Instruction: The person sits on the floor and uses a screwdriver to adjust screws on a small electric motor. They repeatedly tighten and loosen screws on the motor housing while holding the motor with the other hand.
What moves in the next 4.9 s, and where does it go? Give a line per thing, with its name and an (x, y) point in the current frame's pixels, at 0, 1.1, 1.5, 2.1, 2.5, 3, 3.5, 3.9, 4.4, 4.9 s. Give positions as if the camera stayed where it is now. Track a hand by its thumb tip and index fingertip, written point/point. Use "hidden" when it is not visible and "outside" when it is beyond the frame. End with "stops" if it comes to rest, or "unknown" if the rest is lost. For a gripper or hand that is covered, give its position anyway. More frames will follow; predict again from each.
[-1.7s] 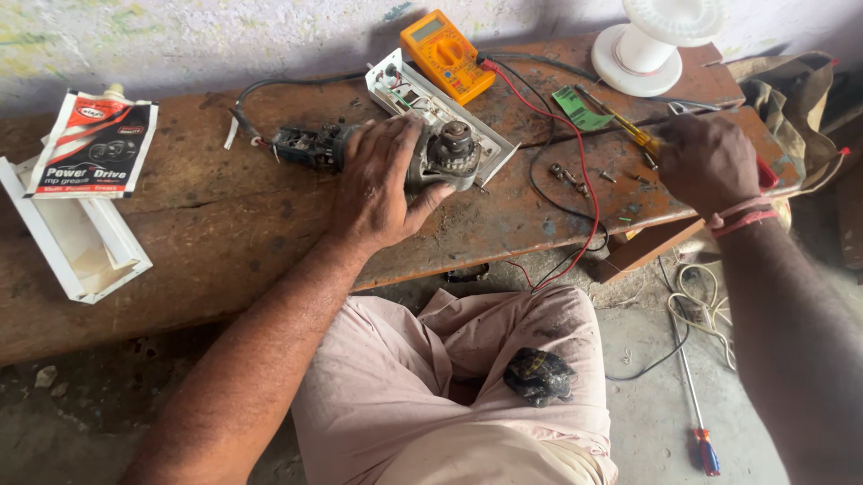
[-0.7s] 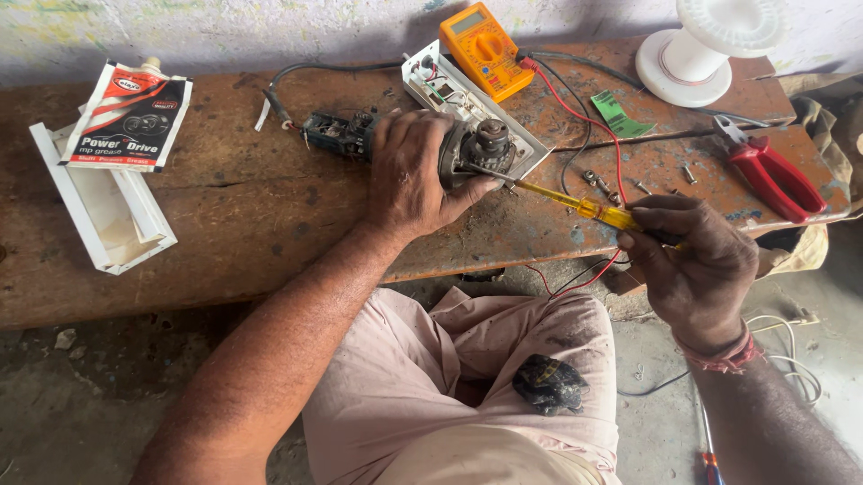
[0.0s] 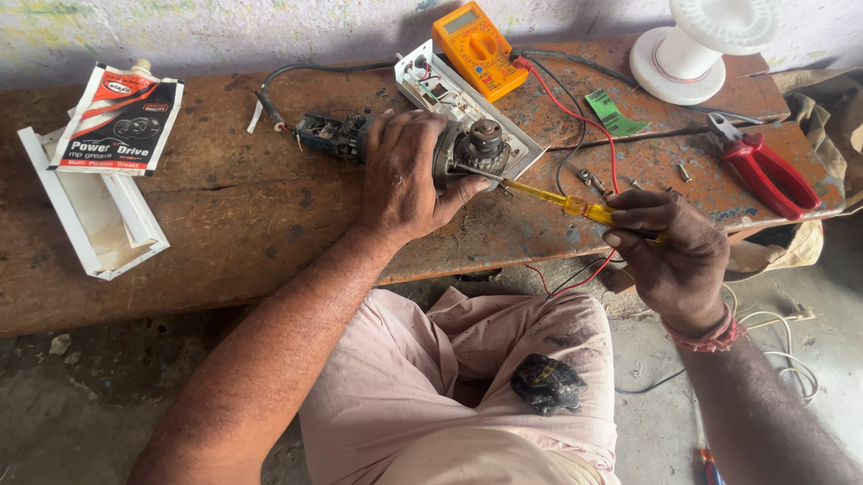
right hand: (608, 234)/(620, 220) (627, 205)/(629, 171) (624, 198)/(625, 186) (623, 199)/(633, 181) (623, 184)/(614, 180) (622, 197)/(617, 187) (610, 199)/(615, 183) (616, 211)/(620, 179) (618, 196)/(611, 191) (615, 214)/(621, 185)

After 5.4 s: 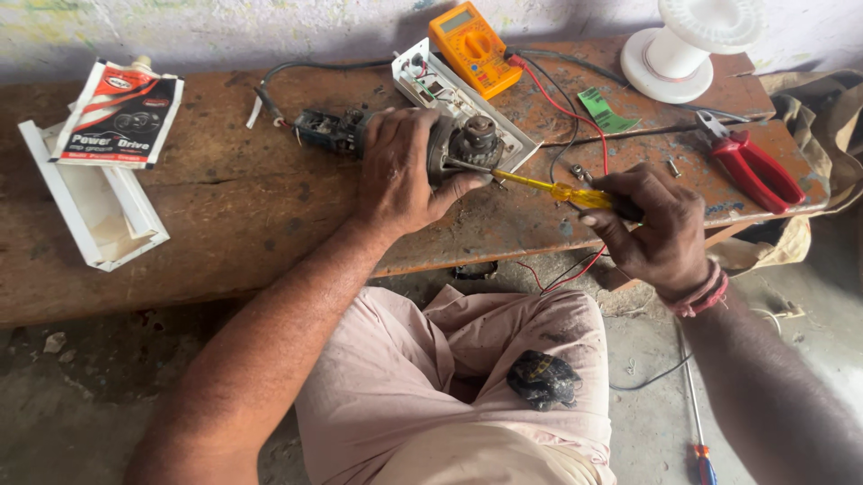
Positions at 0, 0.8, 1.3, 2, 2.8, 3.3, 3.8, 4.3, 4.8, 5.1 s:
angle grinder motor: (405, 140) (401, 143) (398, 158) (387, 161) (386, 176) (386, 181) (382, 181) (366, 176) (391, 179) (391, 177)
yellow screwdriver: (560, 191) (554, 191) (562, 262) (688, 165) (694, 178) stops
long screwdriver with blue and orange handle: (694, 404) (694, 404) (694, 404) (694, 404) (694, 404) (651, 416) (641, 427) (625, 349) (621, 258) (630, 258)
left hand: (483, 184)/(440, 113) (478, 203)/(434, 118) (442, 222)/(431, 114) (439, 217)/(423, 134) (432, 228)/(421, 152) (429, 240)/(420, 160) (416, 209)/(416, 161) (444, 206)/(420, 137) (442, 213)/(461, 134) (440, 211)/(454, 139)
right hand: (587, 212)/(602, 187) (571, 207)/(587, 201) (580, 279)/(585, 271) (698, 187)/(706, 172) (629, 362)/(635, 368) (624, 395)/(631, 396) (629, 437)/(638, 432) (663, 445)/(672, 426) (703, 325)/(709, 271) (701, 325)/(711, 273)

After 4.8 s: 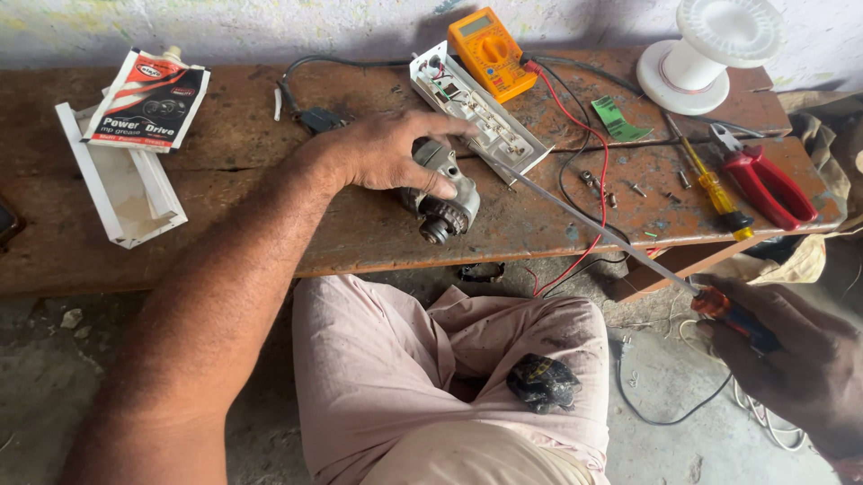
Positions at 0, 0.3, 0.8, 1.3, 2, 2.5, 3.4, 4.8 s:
long screwdriver with blue and orange handle: (620, 242) (629, 242) (616, 244) (610, 241) (610, 236) (627, 238) (605, 168) (585, 209)
left hand: (451, 205)/(473, 128) (449, 203)/(466, 134) (448, 201)/(459, 153) (452, 200)/(459, 157) (465, 192)/(432, 168) (466, 192)/(433, 165) (470, 190)/(433, 162) (455, 196)/(427, 166)
right hand: (710, 329)/(718, 274) (708, 329)/(720, 276) (718, 326)/(728, 280) (713, 330)/(723, 281) (700, 315)/(723, 297) (719, 321)/(718, 298) (690, 299)/(719, 304) (672, 327)/(688, 332)

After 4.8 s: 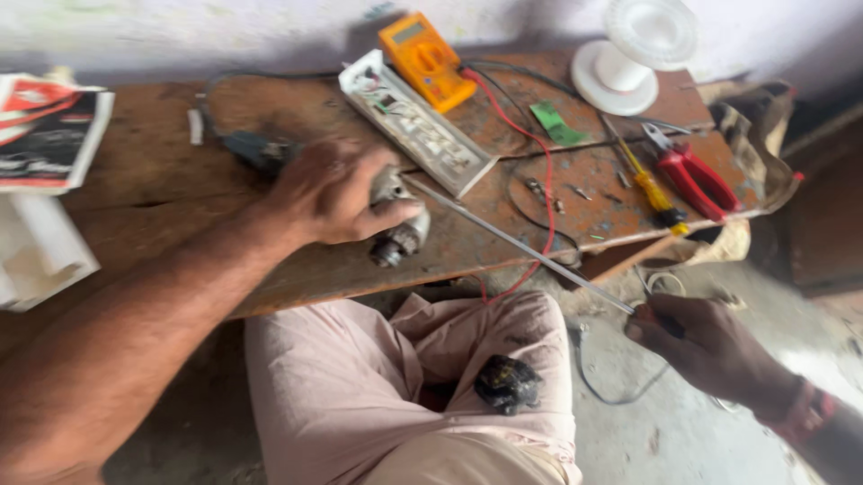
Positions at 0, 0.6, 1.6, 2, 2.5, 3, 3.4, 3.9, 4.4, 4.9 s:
angle grinder motor: (340, 190) (357, 174) (357, 166) (356, 166) (355, 163) (355, 165) (350, 164) (349, 165) (344, 167) (342, 163)
long screwdriver with blue and orange handle: (553, 267) (616, 274) (573, 271) (575, 268) (580, 260) (582, 263) (577, 257) (576, 260) (567, 261) (558, 265)
left hand: (411, 215)/(379, 183) (402, 252)/(400, 149) (425, 223)/(404, 138) (427, 223)/(404, 138) (428, 224)/(401, 133) (430, 230)/(397, 144) (424, 223)/(396, 137) stops
right hand: (628, 328)/(642, 330) (691, 379)/(678, 378) (668, 342)/(673, 313) (670, 336)/(683, 304) (691, 317)/(716, 293) (684, 323)/(689, 314) (672, 316)/(704, 304) (675, 311)/(699, 305) (658, 319)/(684, 316) (640, 325)/(666, 322)

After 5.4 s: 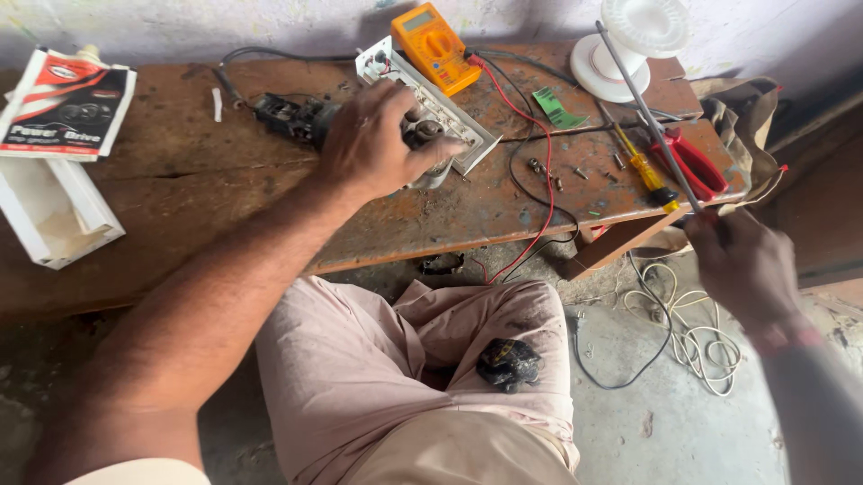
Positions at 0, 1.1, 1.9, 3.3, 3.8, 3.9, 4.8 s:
angle grinder motor: (361, 135) (381, 146) (406, 150) (405, 150) (406, 150) (407, 152) (369, 134)
long screwdriver with blue and orange handle: (663, 145) (618, 128) stops
left hand: (454, 150)/(411, 122) (453, 156)/(422, 138) (428, 153)/(458, 146) (453, 131)/(452, 103) (430, 151)/(454, 141) (452, 135)/(463, 113) (399, 114)/(389, 74)
right hand: (692, 222)/(703, 224) (542, 188)/(557, 169) (430, 181)/(461, 148) (433, 179)/(459, 139) (433, 180)/(459, 135) (434, 178)/(462, 135) (500, 187)/(509, 172)

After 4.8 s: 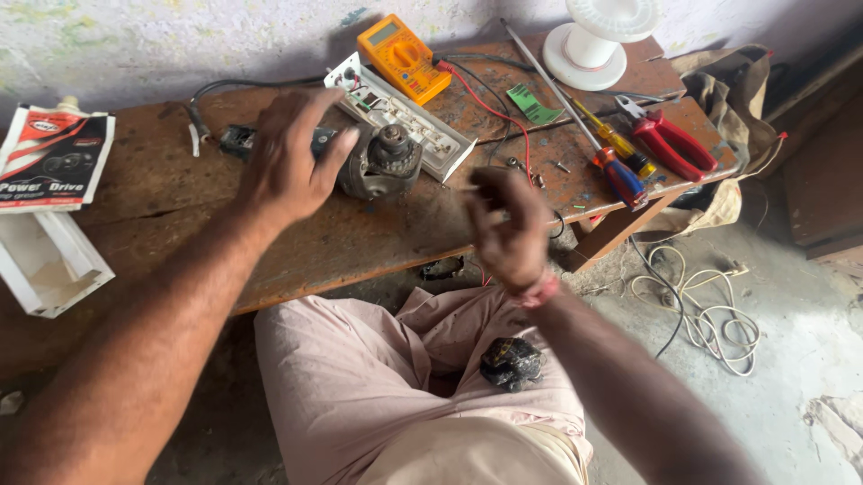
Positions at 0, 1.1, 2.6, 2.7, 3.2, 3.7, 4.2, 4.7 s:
angle grinder motor: (328, 152) (325, 152) (329, 153) (327, 155) (329, 155) (331, 162) (328, 171) (324, 176)
small metal screw: hidden hidden hidden hidden hidden (438, 154) (421, 157) (382, 165)
left hand: (354, 130)/(342, 90) (343, 175)/(332, 145) (341, 171)/(329, 144) (340, 171)/(329, 146) (348, 186)/(336, 135) (387, 216)/(354, 128) (390, 225)/(352, 122) (390, 229)/(354, 136)
right hand: (468, 192)/(475, 176) (560, 172)/(557, 170) (625, 163)/(608, 148) (622, 168)/(604, 151) (627, 119)/(628, 118) (453, 162)/(452, 155) (436, 164)/(434, 155) (401, 174)/(393, 164)

